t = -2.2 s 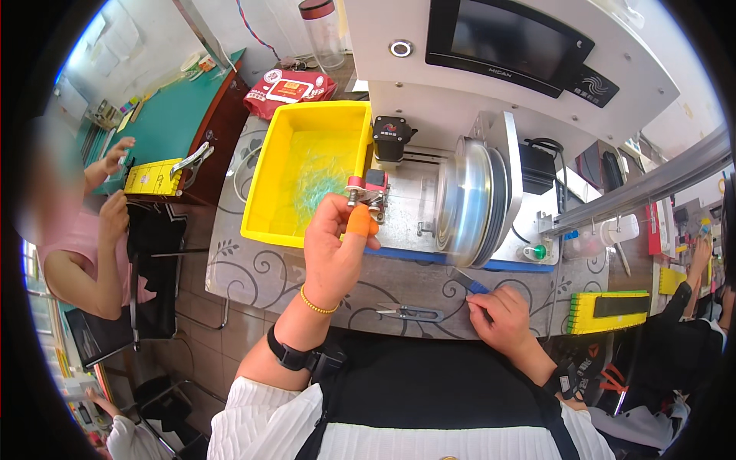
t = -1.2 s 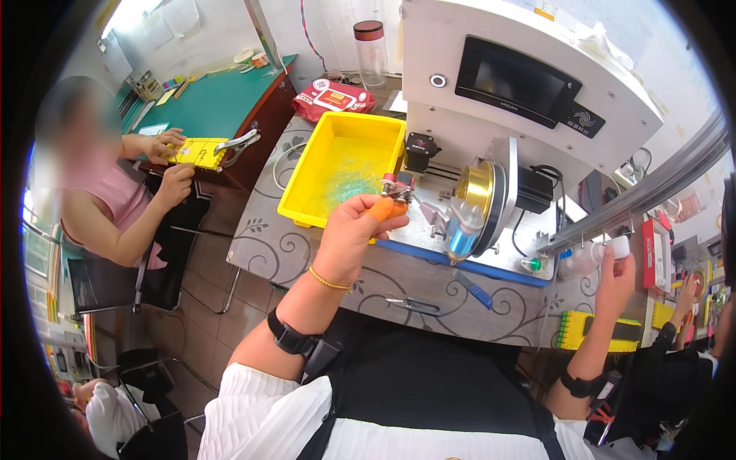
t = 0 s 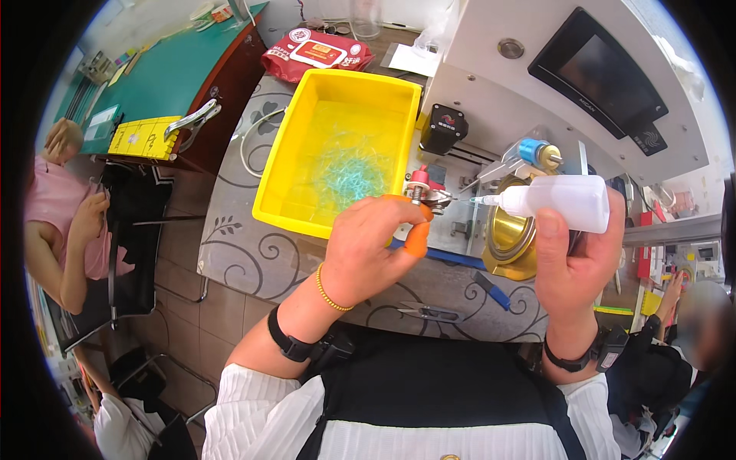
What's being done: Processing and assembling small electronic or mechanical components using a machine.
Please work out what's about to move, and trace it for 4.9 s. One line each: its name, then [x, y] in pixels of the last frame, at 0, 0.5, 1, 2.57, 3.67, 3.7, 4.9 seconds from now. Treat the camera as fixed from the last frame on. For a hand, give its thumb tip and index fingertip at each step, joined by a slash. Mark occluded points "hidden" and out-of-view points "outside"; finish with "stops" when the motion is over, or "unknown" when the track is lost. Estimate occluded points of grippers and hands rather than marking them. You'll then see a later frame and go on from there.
white squeeze glue bottle: [554, 202] [557, 198] [570, 196] hidden hidden hidden hidden
thin fishing line with hook: [449, 199] [449, 199] [449, 196] hidden hidden hidden [482, 186]
left hand: [421, 227]/[420, 220] [423, 224]/[418, 220] [422, 222]/[417, 217] [392, 214]/[390, 206] [414, 215]/[415, 206] [418, 216]/[417, 207] [472, 182]/[470, 175]
right hand: [536, 217]/[571, 180] [537, 212]/[570, 179] [556, 208]/[580, 179] [627, 267]/[639, 256] [481, 296]/[484, 290] [480, 293]/[484, 286] [479, 301]/[485, 276]

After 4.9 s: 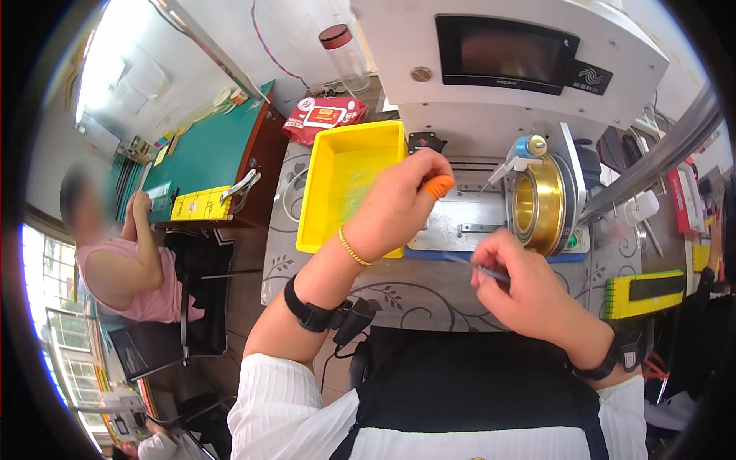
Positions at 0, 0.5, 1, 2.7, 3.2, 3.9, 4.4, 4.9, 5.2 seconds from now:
blue-handled knife: [481, 269] [447, 209] [448, 206] [524, 288] hidden hidden hidden hidden hidden
thin fishing line with hook: [458, 187] [447, 188] [448, 188] hidden [435, 202] [439, 196] [632, 244] [621, 203] [637, 191]
left hand: [448, 187]/[446, 182] [437, 177]/[436, 175] [437, 176]/[437, 174] [394, 164]/[391, 161] [341, 189]/[338, 179] [364, 202]/[361, 180] [579, 280]/[594, 246] [613, 224]/[612, 203] [610, 225]/[609, 221]
right hand: [476, 285]/[479, 262] [454, 226]/[471, 223] [457, 224]/[473, 221] [447, 276]/[458, 263] [450, 208]/[452, 200] [453, 200]/[453, 196] [626, 242]/[626, 237] [621, 207]/[614, 203] [643, 198]/[635, 195]

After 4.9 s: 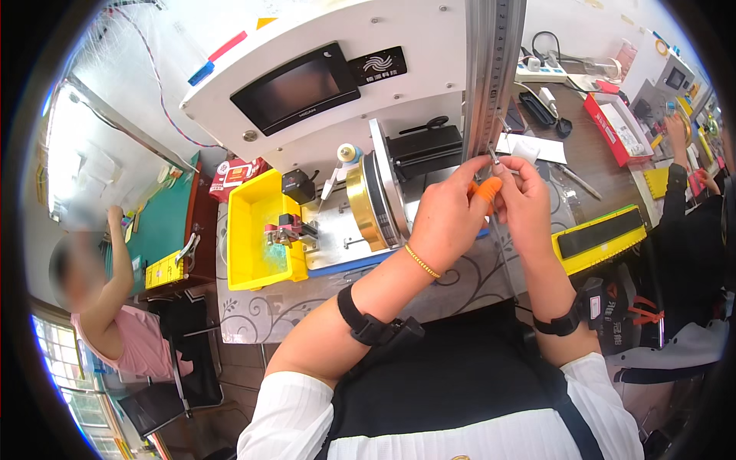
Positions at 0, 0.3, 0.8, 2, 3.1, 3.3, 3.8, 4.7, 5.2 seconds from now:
thin fishing line with hook: [496, 162] [510, 142] [511, 138] [478, 255] [452, 272] [449, 270] [450, 273] [467, 269] [462, 273]
left hand: [487, 187]/[485, 166] [489, 189]/[491, 185] [489, 218]/[492, 222] [452, 260]/[474, 207] [434, 304]/[459, 225] [439, 309]/[459, 225] [464, 317]/[459, 228] [451, 269]/[460, 263] [449, 274]/[450, 263]
right hand: [497, 166]/[493, 165] [513, 146]/[507, 148] [514, 146]/[503, 146] [483, 258]/[487, 256] [456, 273]/[451, 275] [452, 274]/[447, 277] [453, 273]/[446, 279] [484, 277]/[485, 278] [475, 281]/[478, 274]

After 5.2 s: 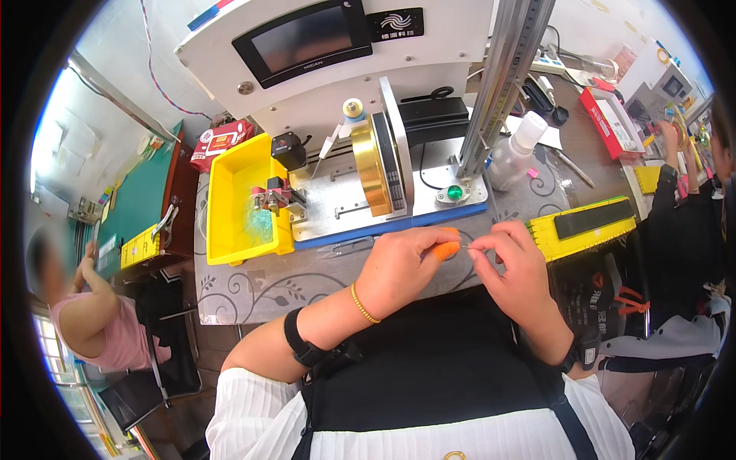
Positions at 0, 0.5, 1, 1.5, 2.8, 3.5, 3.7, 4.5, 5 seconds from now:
thin fishing line with hook: [465, 246] [461, 252] [456, 256] [453, 256] [575, 253] [544, 264] [547, 261] hidden hidden
left hand: [451, 246]/[451, 236] [448, 255]/[450, 244] [444, 258]/[446, 244] [439, 260]/[443, 245] [521, 268]/[540, 246] [520, 267]/[541, 248] [520, 269]/[542, 250] [533, 268]/[549, 248] [553, 197]/[557, 201]
right hand: [477, 255]/[481, 248] [470, 255]/[478, 248] [461, 260]/[464, 254] [459, 257]/[461, 252] [573, 254]/[575, 258] [544, 271]/[551, 267] [548, 268]/[554, 266] [587, 267]/[586, 268] [566, 178]/[564, 182]

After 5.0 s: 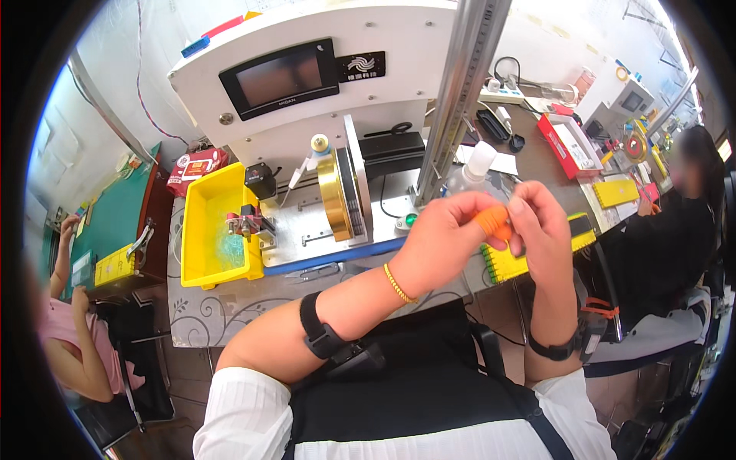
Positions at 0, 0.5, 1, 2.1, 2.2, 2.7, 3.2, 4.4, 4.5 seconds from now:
thin fishing line with hook: [511, 205] [481, 148] [470, 161] [457, 190] [449, 194] [378, 186] [345, 195] [266, 218] [266, 218]
left hand: [503, 217]/[507, 220] [459, 179]/[460, 177] [448, 190]/[451, 192] [386, 273]/[396, 297] [391, 293]/[398, 307] [318, 221]/[327, 221] [350, 200]/[365, 195] [288, 262]/[296, 264] [292, 263]/[301, 264]
right hand: [515, 199]/[514, 204] [483, 147]/[483, 150] [479, 155]/[474, 158] [465, 180]/[456, 187] [463, 180]/[454, 186] [393, 189]/[388, 189] [367, 193]/[358, 187] [270, 214]/[277, 211] [272, 215]/[278, 212]

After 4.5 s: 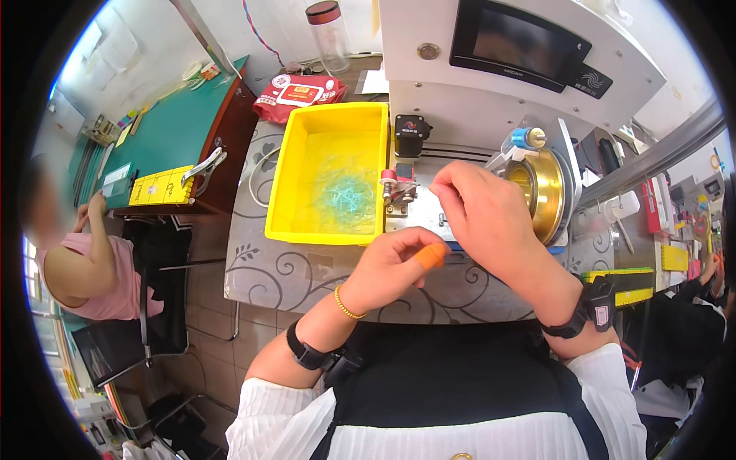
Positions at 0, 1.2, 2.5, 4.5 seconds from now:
thin fishing line with hook: [432, 191] [447, 182] [471, 185] hidden
left hand: [438, 248]/[441, 249] [461, 182]/[473, 179] [459, 194]/[473, 189] [471, 134]/[464, 145]
right hand: [441, 190]/[451, 189] [466, 174]/[459, 167] [483, 186]/[486, 179] [674, 299]/[688, 304]

